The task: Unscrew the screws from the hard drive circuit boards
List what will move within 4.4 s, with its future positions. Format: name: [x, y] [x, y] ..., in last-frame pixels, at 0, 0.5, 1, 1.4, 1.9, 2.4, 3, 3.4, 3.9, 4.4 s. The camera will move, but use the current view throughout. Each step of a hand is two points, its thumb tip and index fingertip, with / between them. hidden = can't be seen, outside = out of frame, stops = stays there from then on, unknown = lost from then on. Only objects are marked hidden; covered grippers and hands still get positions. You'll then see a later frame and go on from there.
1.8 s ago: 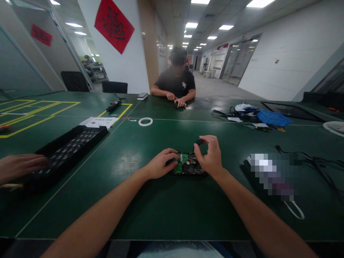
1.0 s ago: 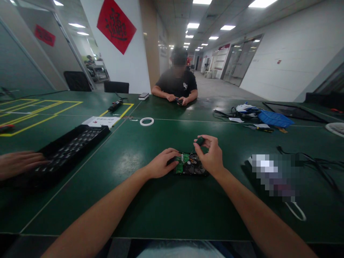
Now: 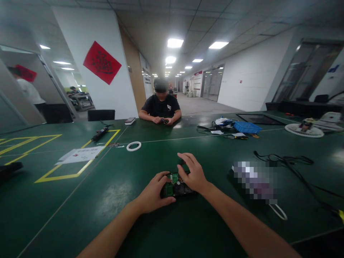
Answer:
black hard drive with green circuit board: [180, 186] [179, 185] [180, 184] [177, 180] [177, 179] [176, 184] [175, 189] stops
screwdriver with dark green handle: [181, 162] [183, 162] [194, 157] [202, 163] [200, 163] [202, 164] [183, 171] [182, 174] [183, 175] [201, 155]
left hand: [173, 201]/[173, 181] [173, 202]/[173, 182] [172, 201]/[173, 180] [160, 178]/[167, 170] [192, 194]/[178, 170] [181, 201]/[180, 176] [191, 209]/[180, 182] [190, 209]/[181, 182] [187, 209]/[180, 182] [185, 211]/[181, 182]
right hand: [180, 165]/[179, 154] [179, 164]/[181, 155] [189, 156]/[192, 149] [200, 166]/[201, 165] [198, 165]/[199, 166] [201, 166]/[202, 167] [179, 172]/[179, 173] [180, 174]/[180, 174] [180, 176]/[180, 176] [201, 146]/[196, 153]

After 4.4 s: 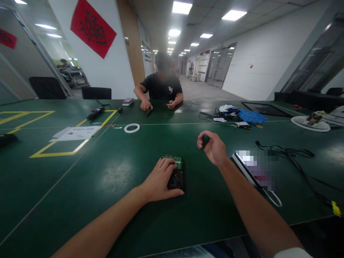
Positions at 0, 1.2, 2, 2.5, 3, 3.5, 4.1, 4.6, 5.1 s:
screwdriver with dark green handle: [205, 141] [191, 149] [189, 150] [189, 150] [188, 150] [190, 151] stops
right hand: [206, 132]/[199, 139] [194, 140]/[190, 149] [192, 141]/[185, 145] [193, 141]/[188, 143] [190, 142]/[189, 143] [192, 140]/[189, 146] [194, 140]/[190, 145] [192, 142]/[188, 145] [191, 141]/[183, 147]

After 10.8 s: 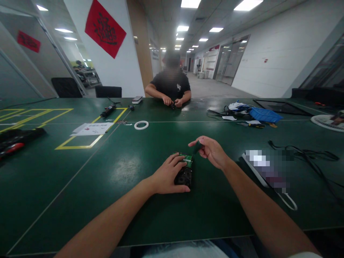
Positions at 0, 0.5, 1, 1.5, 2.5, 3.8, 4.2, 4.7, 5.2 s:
black hard drive with green circuit board: [183, 171] [183, 171] [183, 171] [182, 171] [177, 160] stops
screwdriver with dark green handle: [197, 148] [198, 149] [197, 146] [200, 144] [206, 149] [197, 152] [202, 139] [198, 140] [196, 142]
left hand: [189, 194]/[190, 163] [189, 194]/[190, 164] [189, 193]/[190, 164] [194, 192]/[191, 161] [183, 170]/[179, 154] [178, 174]/[183, 159] [180, 175]/[182, 158] [180, 172]/[182, 157] unknown
right hand: [199, 139]/[196, 143] [199, 141]/[196, 143] [200, 137]/[198, 140] [191, 145]/[196, 143] [203, 150]/[205, 150] [192, 153]/[192, 153] [197, 141]/[200, 130] [196, 145]/[197, 131] [193, 146]/[194, 133]

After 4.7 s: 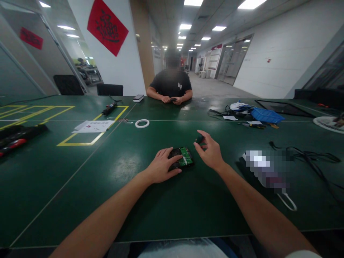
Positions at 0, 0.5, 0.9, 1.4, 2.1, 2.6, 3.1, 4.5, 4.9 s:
right hand: [196, 144]/[197, 130] [194, 145]/[195, 132] [195, 143]/[196, 129] [195, 143]/[197, 135] stops

